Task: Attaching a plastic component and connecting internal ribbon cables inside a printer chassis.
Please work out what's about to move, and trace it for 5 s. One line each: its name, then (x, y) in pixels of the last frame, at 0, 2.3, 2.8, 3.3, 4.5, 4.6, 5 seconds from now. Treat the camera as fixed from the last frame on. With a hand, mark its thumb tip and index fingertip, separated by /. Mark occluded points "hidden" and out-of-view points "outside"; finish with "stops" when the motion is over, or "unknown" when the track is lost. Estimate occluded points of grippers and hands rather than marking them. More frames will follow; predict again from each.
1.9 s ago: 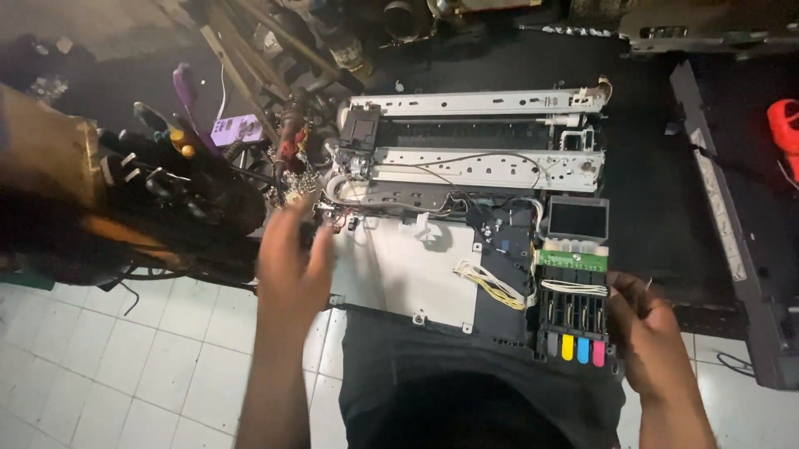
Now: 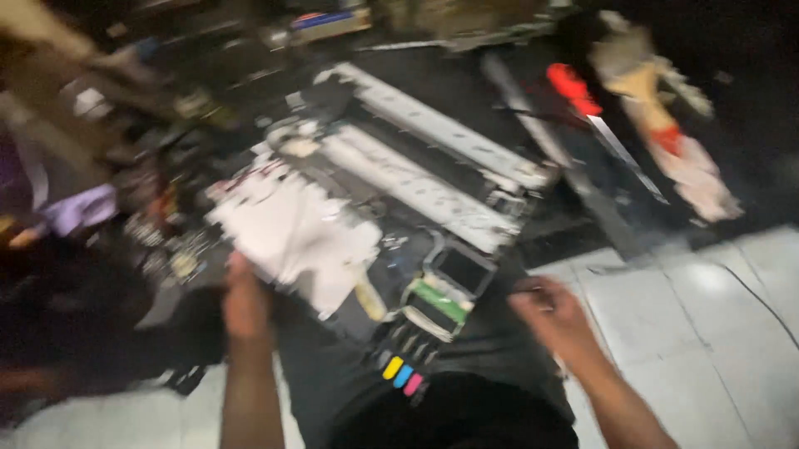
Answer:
open printer chassis: (381, 222) (339, 205) stops
small black plastic cover: (320, 105) (320, 105) (320, 105) (320, 105) (346, 100) stops
left hand: (246, 275)/(241, 260) (221, 212)/(181, 185) (234, 186)/(208, 150) (272, 137)/(247, 84) (349, 132)/(321, 100) (349, 130)/(323, 97) (350, 129)/(327, 96)

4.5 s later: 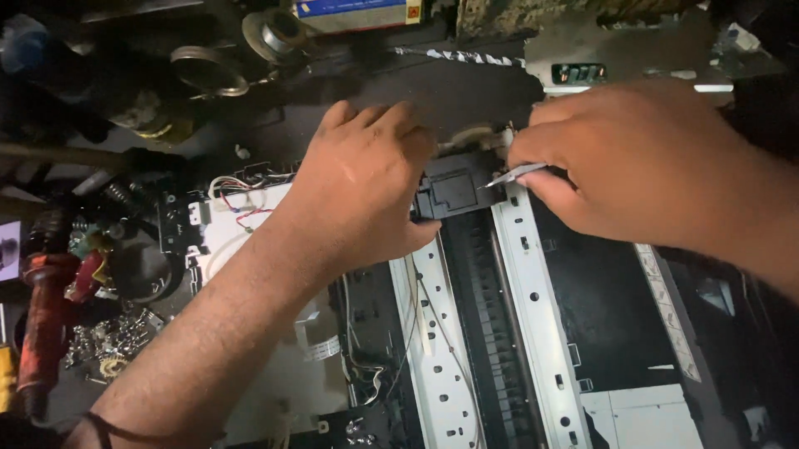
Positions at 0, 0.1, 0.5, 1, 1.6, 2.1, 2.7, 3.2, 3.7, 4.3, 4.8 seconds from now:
small black plastic cover: (452, 185) (455, 184) (459, 190) (456, 192) (456, 192) (459, 187) (460, 192) (458, 192) (458, 196) (428, 191) (515, 313)
metal tweezers: (518, 172) (519, 169) (505, 179) (533, 170) (539, 161) (544, 161) (516, 198) (520, 201) (631, 240) (639, 345) (609, 327)
left hand: (433, 223)/(412, 166) (434, 222)/(417, 162) (436, 221)/(424, 159) (439, 229)/(426, 152) (437, 224)/(417, 174) (436, 224)/(425, 162) (439, 229)/(433, 169) (443, 229)/(433, 158) (440, 235)/(415, 175) (407, 222)/(405, 169) (464, 394)/(481, 333)
right hand: (540, 176)/(526, 176) (547, 168)/(547, 183) (544, 172)/(556, 184) (535, 175)/(550, 192) (534, 174)/(530, 192) (519, 180)/(527, 195) (539, 189)/(535, 183) (547, 191)/(556, 169) (622, 228)/(608, 217) (629, 343)/(632, 326) (591, 309)/(590, 289)

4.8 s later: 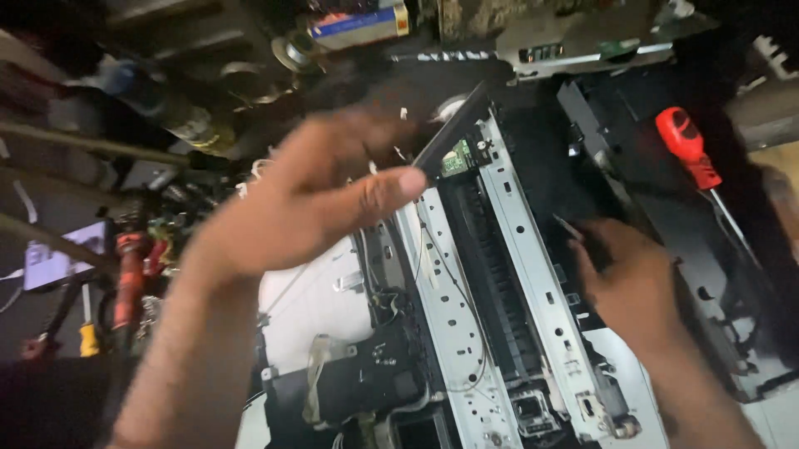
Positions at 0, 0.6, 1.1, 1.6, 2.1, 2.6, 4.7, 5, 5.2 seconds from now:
open printer chassis: (402, 297) (402, 297) (402, 297) (402, 297) (402, 297) (402, 297) (414, 286) (417, 282) (423, 275)
small black plastic cover: (449, 135) outside outside outside outside outside outside (663, 444) (665, 403)
metal tweezers: (579, 237) (580, 235) (570, 237) (581, 242) (581, 252) (581, 263) stops
left hand: (421, 179)/(442, 178) outside outside outside outside outside unknown
right hand: (576, 244)/(574, 228) (575, 238)/(574, 219) (568, 242)/(574, 221) (578, 240)/(577, 222) (597, 250)/(591, 237) outside outside outside/(645, 363) (679, 426)/(647, 348)

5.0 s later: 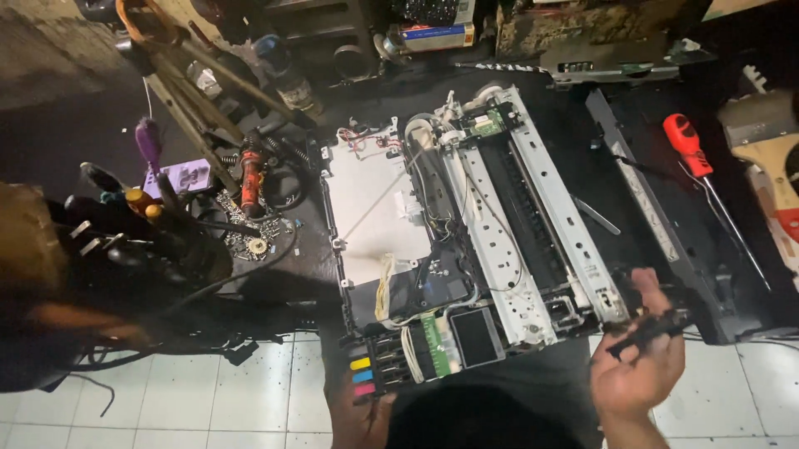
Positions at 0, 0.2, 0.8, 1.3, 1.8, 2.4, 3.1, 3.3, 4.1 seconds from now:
open printer chassis: (456, 237) (460, 237) (460, 233) (457, 238) (470, 237) (471, 244) (459, 283) (445, 269) (460, 211)
small black plastic cover: (652, 332) (656, 300) (656, 246) (658, 224) (654, 248) (633, 297) (614, 296) (587, 273) (638, 208)
right hand: (662, 332)/(643, 281) (664, 310)/(645, 265) (668, 247)/(650, 215) (667, 227)/(647, 202) (675, 263)/(687, 235) (637, 315)/(656, 308) (633, 308)/(623, 292) (606, 282)/(590, 253) (659, 223)/(649, 191)

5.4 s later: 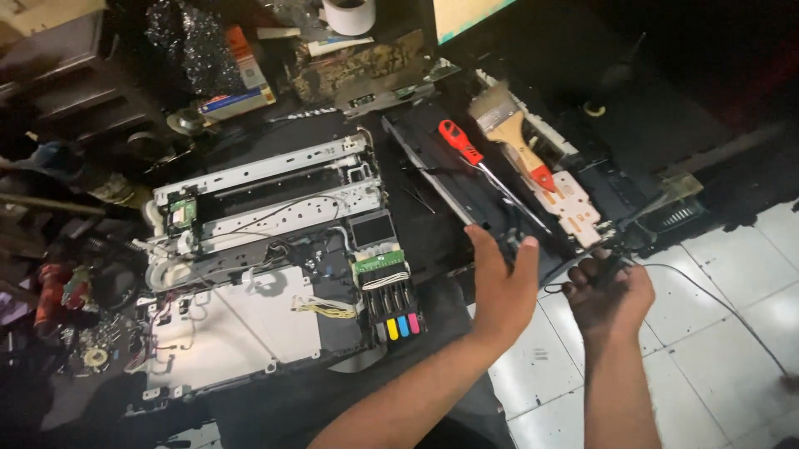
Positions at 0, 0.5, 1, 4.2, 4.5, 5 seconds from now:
small black plastic cover: (605, 274) (636, 295) (494, 173) hidden hidden hidden
large black plastic printer panel: (484, 187) (499, 194) stops
left hand: (528, 242)/(475, 230) (547, 293)/(501, 244) outside/(408, 414) (182, 410)/(140, 393) (151, 420)/(126, 388) (142, 417)/(143, 386)
right hand: (615, 262)/(600, 256) (642, 272)/(628, 257) (515, 171)/(515, 165) (405, 268)/(379, 219) (449, 272)/(398, 228) (459, 260)/(391, 230)

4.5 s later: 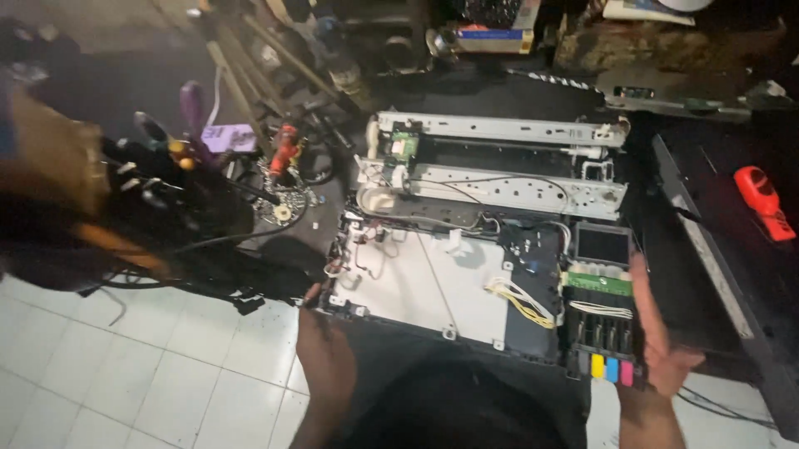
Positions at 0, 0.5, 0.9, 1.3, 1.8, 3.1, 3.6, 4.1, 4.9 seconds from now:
open printer chassis: (481, 231) (482, 231) (485, 236) (479, 231) (482, 230) (495, 234) (483, 229) (466, 223) (466, 223)
left hand: (328, 325)/(316, 286) (314, 313)/(321, 288) (322, 317)/(327, 291) (319, 312)/(325, 288) (317, 311)/(332, 290) (318, 308)/(328, 287) (316, 311)/(325, 281) (327, 194)/(332, 191) (372, 192)/(373, 187)
right hand: (695, 340)/(639, 257) (723, 335)/(634, 258) (683, 307)/(649, 265) (710, 330)/(632, 256) (702, 348)/(625, 269) (763, 350)/(724, 283) unknown

